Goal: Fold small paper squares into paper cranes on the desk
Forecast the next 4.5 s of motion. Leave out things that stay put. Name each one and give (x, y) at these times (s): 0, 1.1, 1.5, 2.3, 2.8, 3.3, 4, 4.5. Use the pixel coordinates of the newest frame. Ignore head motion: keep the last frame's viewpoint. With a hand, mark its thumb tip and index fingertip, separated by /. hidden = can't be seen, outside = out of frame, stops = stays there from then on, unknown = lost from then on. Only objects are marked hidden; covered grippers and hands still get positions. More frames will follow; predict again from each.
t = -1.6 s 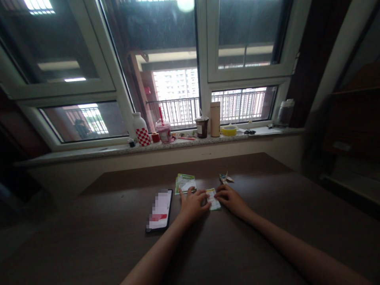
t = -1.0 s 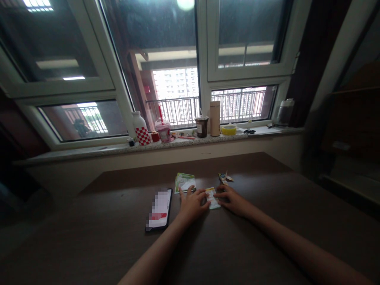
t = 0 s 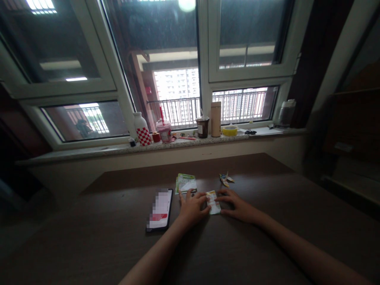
right hand: (220, 213)/(215, 202) (218, 196)/(214, 194) (218, 196)/(214, 192) (217, 199)/(215, 195) (218, 206)/(214, 195) (222, 215)/(215, 197) (220, 203)/(219, 204) (219, 197)/(215, 195)

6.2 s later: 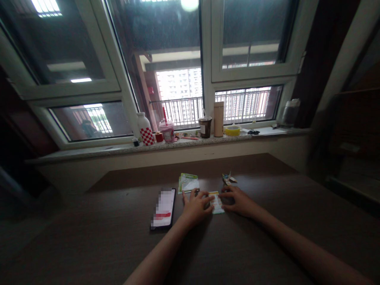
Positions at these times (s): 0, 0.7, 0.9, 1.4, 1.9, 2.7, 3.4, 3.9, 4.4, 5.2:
right hand: (222, 207)/(218, 197) (223, 209)/(220, 198) (223, 202)/(221, 202) (222, 200)/(220, 200) (221, 196)/(217, 191) (219, 197)/(217, 195) (221, 204)/(217, 196) (225, 214)/(219, 196) (224, 202)/(221, 201) (222, 198)/(218, 195)

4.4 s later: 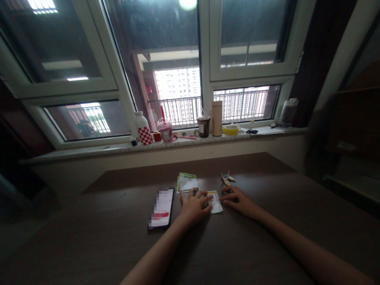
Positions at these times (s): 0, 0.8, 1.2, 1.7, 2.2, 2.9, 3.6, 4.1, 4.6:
right hand: (222, 202)/(219, 201) (220, 197)/(216, 194) (219, 196)/(215, 190) (218, 198)/(216, 193) (220, 203)/(216, 194) (222, 203)/(219, 200) (220, 197)/(217, 196) (220, 196)/(216, 190) (219, 198)/(216, 193)

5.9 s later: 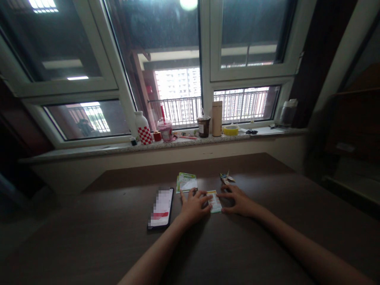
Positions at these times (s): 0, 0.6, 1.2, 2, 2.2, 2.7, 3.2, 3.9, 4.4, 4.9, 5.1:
right hand: (223, 212)/(217, 196) (222, 203)/(221, 204) (221, 196)/(216, 192) (221, 196)/(216, 192) (219, 197)/(217, 196) (219, 203)/(217, 197) (223, 212)/(218, 198) (219, 209)/(216, 203) stops

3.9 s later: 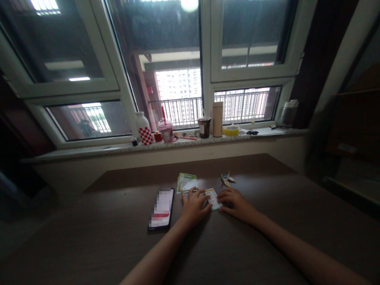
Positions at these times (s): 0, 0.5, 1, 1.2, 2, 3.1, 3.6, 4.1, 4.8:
left hand: (211, 205)/(211, 198) (209, 203)/(210, 199) (209, 205)/(211, 204) (209, 204)/(211, 204) (208, 203)/(203, 187) (208, 203)/(202, 185) (208, 202)/(211, 197) (216, 213)/(212, 198) (213, 205)/(212, 201)
right hand: (219, 209)/(217, 203) (218, 205)/(216, 206) (218, 206)/(216, 205) (217, 208)/(215, 206) (222, 199)/(222, 198) (225, 197)/(218, 187) (222, 202)/(214, 199) (222, 208)/(215, 201) (221, 208)/(217, 204)

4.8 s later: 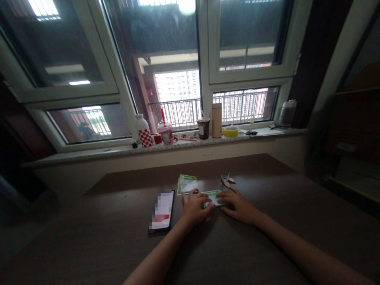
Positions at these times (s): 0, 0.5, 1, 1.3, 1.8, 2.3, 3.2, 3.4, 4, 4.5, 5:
right hand: (222, 209)/(217, 205) (222, 199)/(218, 196) (222, 199)/(217, 197) (221, 201)/(216, 198) (222, 203)/(214, 201) (221, 200)/(217, 198) (220, 202)/(214, 199) stops

